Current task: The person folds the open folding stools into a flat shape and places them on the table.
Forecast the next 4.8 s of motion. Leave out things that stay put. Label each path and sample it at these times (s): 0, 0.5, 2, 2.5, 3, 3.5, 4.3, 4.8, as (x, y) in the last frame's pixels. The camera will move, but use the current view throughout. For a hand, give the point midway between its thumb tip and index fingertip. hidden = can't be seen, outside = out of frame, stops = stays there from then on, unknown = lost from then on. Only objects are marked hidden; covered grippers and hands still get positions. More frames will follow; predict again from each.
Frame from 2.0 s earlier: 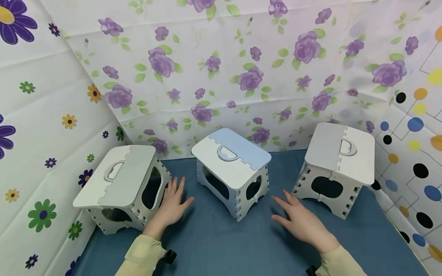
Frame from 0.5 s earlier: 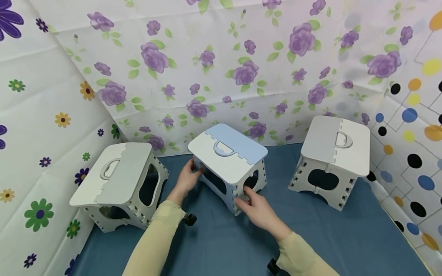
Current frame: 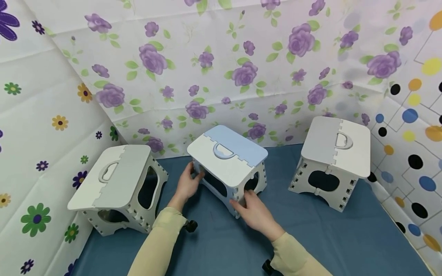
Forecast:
left hand: (199, 165) (197, 168) (207, 181) (211, 185) (212, 185) (213, 187) stops
right hand: (231, 198) (233, 195) (248, 187) (256, 183) (254, 184) stops

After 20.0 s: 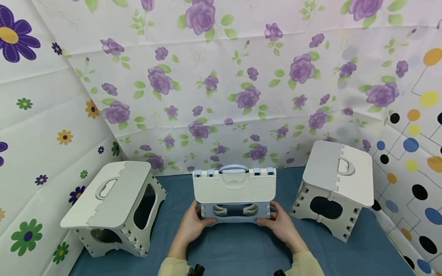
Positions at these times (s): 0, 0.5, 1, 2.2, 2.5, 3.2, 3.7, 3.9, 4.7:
blue and white folding stool: (235, 195) (235, 194) (233, 193) (234, 194) (234, 194) (234, 194) (234, 193) (234, 193) (228, 187)

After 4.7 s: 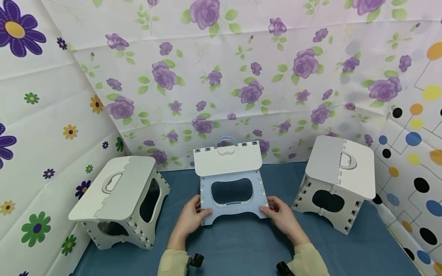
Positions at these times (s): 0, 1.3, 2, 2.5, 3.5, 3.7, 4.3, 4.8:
blue and white folding stool: (231, 182) (231, 189) (229, 194) (229, 197) stops
left hand: (208, 201) (208, 205) (205, 208) (203, 209) (202, 209) (203, 210) (202, 210) (201, 207)
right hand: (259, 202) (257, 208) (256, 212) stops

